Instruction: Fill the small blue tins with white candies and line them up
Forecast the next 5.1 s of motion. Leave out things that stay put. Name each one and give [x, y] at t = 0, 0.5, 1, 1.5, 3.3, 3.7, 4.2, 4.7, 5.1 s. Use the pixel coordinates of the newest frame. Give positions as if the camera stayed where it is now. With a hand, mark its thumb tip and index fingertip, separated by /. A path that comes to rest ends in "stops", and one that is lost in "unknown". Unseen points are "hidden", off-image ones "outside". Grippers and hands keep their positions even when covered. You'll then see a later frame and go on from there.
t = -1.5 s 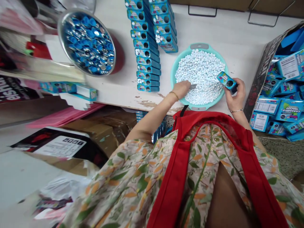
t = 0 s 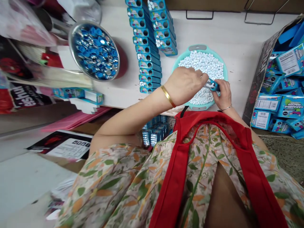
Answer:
metal scoop: [208, 84] [193, 83] [201, 83] [203, 82] [168, 54] [187, 94] [201, 88] [202, 87] [203, 87]
small blue tin: [213, 85] [226, 79] [232, 81] [213, 84] [166, 53] stops
small blue tin: [291, 62] [291, 62] [291, 62] [291, 62] hidden [234, 87] [231, 97] [232, 91] [217, 88]
left hand: [198, 80]/[202, 82] [189, 86]/[190, 84] [198, 87]/[198, 84] [195, 84]/[198, 82] [173, 59]/[167, 53] [182, 98]/[183, 96] [200, 90]/[202, 87] [200, 90]/[201, 84] [196, 91]/[198, 86]
right hand: [211, 91]/[211, 81] [223, 89]/[230, 78] [227, 89]/[235, 80] [211, 89]/[213, 82] unknown

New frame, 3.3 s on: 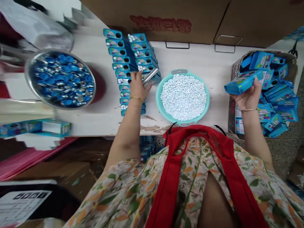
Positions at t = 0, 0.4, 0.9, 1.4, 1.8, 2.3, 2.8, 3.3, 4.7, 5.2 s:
metal scoop: [150, 76] [174, 111] [186, 102] [188, 102] [189, 104] [191, 102] [187, 102] [177, 106] [186, 100] [191, 101]
small blue tin: hidden [215, 102] [215, 109] [215, 104] [201, 102] [198, 101] [197, 100] [195, 107] [205, 100] [198, 101]
left hand: [156, 80]/[149, 74] [169, 114]/[170, 112] [186, 105]/[188, 101] [186, 105]/[186, 99] [183, 109]/[184, 103] [182, 103]/[187, 99] [180, 104]/[182, 102] [176, 110]/[178, 100] [181, 106]/[183, 99] [180, 103]/[190, 94]

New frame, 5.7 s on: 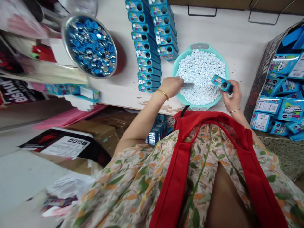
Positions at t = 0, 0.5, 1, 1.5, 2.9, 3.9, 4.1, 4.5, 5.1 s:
metal scoop: [188, 85] [201, 88] [205, 85] [208, 85] [204, 84] [195, 77] [170, 54] [173, 55] [196, 91]
small blue tin: [222, 84] [231, 84] [215, 85] [213, 86] [216, 85] [203, 81] [174, 59] [170, 60] [166, 57]
small blue tin: hidden hidden hidden hidden hidden hidden hidden [288, 79] [239, 88]
left hand: [183, 87]/[184, 85] [199, 91]/[202, 86] [196, 88]/[200, 83] [198, 82]/[201, 85] [195, 87]/[200, 82] [193, 85]/[191, 77] [168, 68]/[165, 58] [169, 66]/[168, 57] [192, 95]/[194, 94]
right hand: [220, 91]/[224, 82] [228, 91]/[235, 83] [214, 91]/[214, 82] [211, 91]/[211, 82] [215, 91]/[217, 82] [235, 81]/[240, 74] [265, 81]/[280, 82] [277, 86]/[294, 81] [237, 94]/[245, 88]

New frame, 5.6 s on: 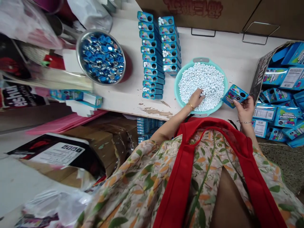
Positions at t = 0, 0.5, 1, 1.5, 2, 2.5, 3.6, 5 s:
metal scoop: [203, 94] [205, 92] [208, 92] [196, 85] [202, 91] [204, 92] [193, 93] [205, 91]
small blue tin: [235, 96] [222, 93] [214, 93] [215, 93] [228, 94] [216, 93] [217, 100] [213, 95]
left hand: [203, 96]/[204, 93] [198, 96]/[200, 92] [196, 91]/[202, 89] [186, 88]/[188, 86] [202, 94]/[204, 90] [196, 96]/[199, 92] [189, 95]/[191, 93] [193, 89]/[195, 89]
right hand: [232, 102]/[241, 97] [222, 98]/[225, 91] [215, 99]/[217, 91] [216, 99]/[218, 91] [226, 100]/[233, 93] [216, 99]/[218, 91] [217, 102]/[221, 96] [212, 100]/[214, 93]

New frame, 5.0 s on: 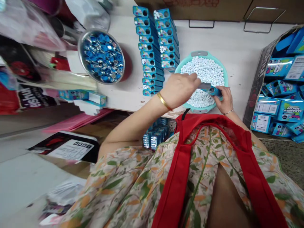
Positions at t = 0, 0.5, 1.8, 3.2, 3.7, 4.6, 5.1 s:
metal scoop: [204, 85] [203, 91] [207, 91] [167, 69] [194, 90] [205, 89] [205, 90]
small blue tin: [213, 91] [229, 87] [212, 92] [168, 73] stops
small blue tin: [278, 67] [278, 67] [278, 67] [286, 71] [264, 80] [232, 93] [214, 90]
left hand: [191, 84]/[194, 84] [202, 94]/[204, 91] [198, 93]/[198, 94] [169, 77]/[168, 72] [195, 92]/[194, 94] [202, 91]/[203, 87] [197, 92]/[200, 88]
right hand: [212, 95]/[214, 88] [228, 95]/[236, 87] [210, 97]/[211, 90] [264, 77]/[297, 65] unknown

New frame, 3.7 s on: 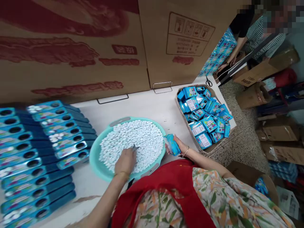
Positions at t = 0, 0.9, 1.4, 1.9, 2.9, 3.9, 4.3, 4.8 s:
metal scoop: [134, 149] [147, 140] [142, 146] [143, 147] [142, 145] [140, 146] [141, 144] [140, 143]
small blue tin: [184, 114] [171, 132] [153, 140] [151, 140] [166, 129] [152, 140] [160, 132] [164, 131]
left hand: [136, 151]/[138, 152] [144, 145]/[144, 141] [133, 155]/[136, 148] [131, 153]/[136, 152] [139, 149]/[139, 145] [127, 152]/[129, 152] [138, 148]/[141, 145] [136, 152]/[135, 144]

